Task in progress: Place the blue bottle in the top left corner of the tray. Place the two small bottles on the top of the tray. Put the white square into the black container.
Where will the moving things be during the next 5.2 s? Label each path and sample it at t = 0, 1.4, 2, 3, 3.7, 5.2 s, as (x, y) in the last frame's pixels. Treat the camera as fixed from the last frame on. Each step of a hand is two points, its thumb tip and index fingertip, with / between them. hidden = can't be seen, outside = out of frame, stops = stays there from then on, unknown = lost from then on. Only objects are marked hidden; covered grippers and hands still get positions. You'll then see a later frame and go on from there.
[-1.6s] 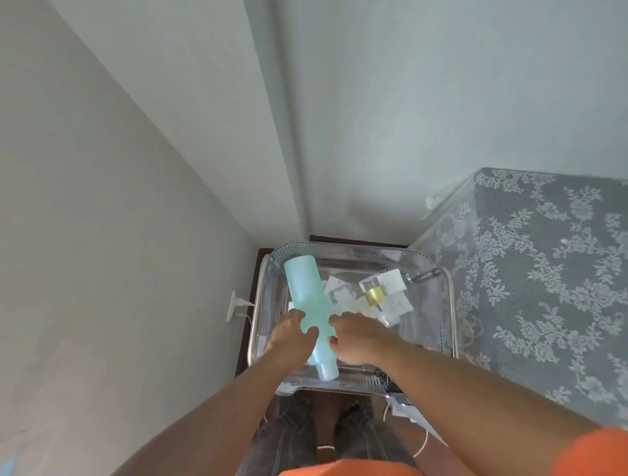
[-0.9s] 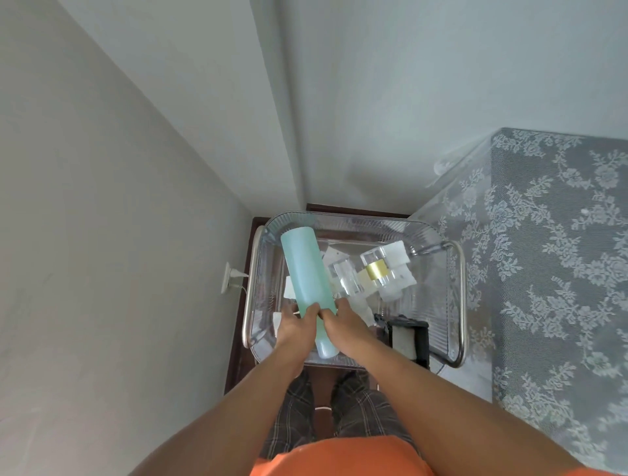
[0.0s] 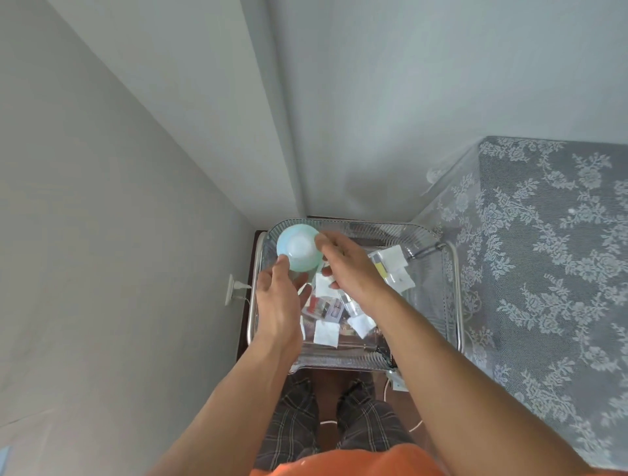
large blue bottle: (299, 248) (286, 243) stops
small clear bottle: hidden (334, 265) (325, 253) stops
small clear bottle with yellow label: (380, 269) (380, 269) (375, 275) (351, 260) (352, 252) (352, 252)
left hand: (282, 261)/(287, 258) (336, 288)/(330, 277) (345, 286)/(337, 275) (341, 271)/(341, 267) (377, 285)/(378, 278) (380, 270)/(373, 258)
right hand: (318, 235)/(311, 236) (345, 263)/(346, 258) (378, 252)/(373, 247) (365, 242)/(361, 266) (404, 279)/(404, 261) (392, 267)/(407, 260)

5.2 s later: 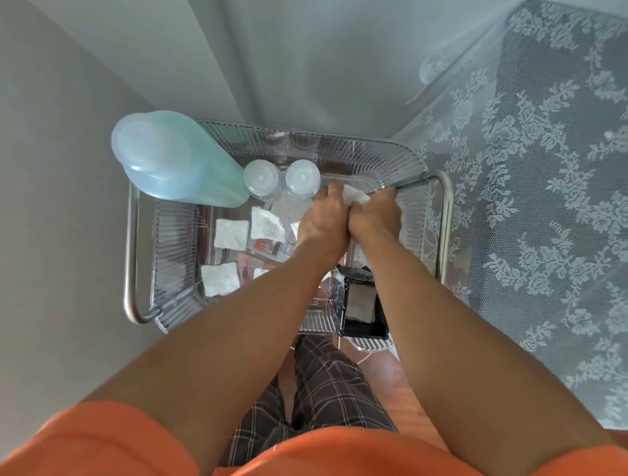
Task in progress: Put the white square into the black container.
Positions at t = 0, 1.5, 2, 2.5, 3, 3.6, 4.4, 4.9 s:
white square cotton pads: (354, 195) (293, 231) (264, 221) (257, 232) (233, 233) (228, 268) (248, 283) (260, 293)
left hand: (342, 205)/(335, 189) (285, 241)/(279, 234) (257, 228)/(248, 210) (248, 237)/(244, 230) (216, 259)/(216, 229) (205, 293)/(211, 264) (216, 293)/(225, 264) (254, 299)/(263, 276)
right hand: (357, 202)/(378, 193) (295, 242)/(303, 233) (272, 228)/(280, 220) (262, 234)/(267, 236) (232, 233)/(246, 226) (221, 271)/(236, 268) (241, 288)/(236, 287) (263, 294)/(277, 279)

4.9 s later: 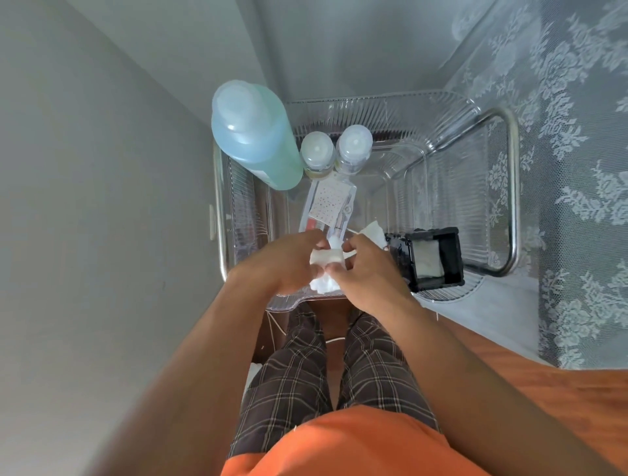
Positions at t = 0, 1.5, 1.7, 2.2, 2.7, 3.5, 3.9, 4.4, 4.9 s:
white square cotton pads: (328, 259) (367, 246) (371, 246) (352, 258) (434, 280) (435, 254) (439, 264) (440, 263) (434, 255)
left hand: (322, 266)/(327, 245) (355, 246)/(372, 228) (363, 246)/(377, 228) (354, 267)/(357, 248) (438, 289)/(435, 266) (427, 257)/(427, 243) (426, 257)/(427, 254) (420, 257)/(420, 246) (429, 258)/(403, 232)
right hand: (330, 261)/(340, 246) (355, 268)/(377, 235) (357, 271)/(381, 239) (358, 270)/(365, 245) (448, 293)/(447, 273) (446, 268)/(450, 259) (451, 269)/(453, 260) (453, 279)/(456, 294) (457, 266)/(459, 282)

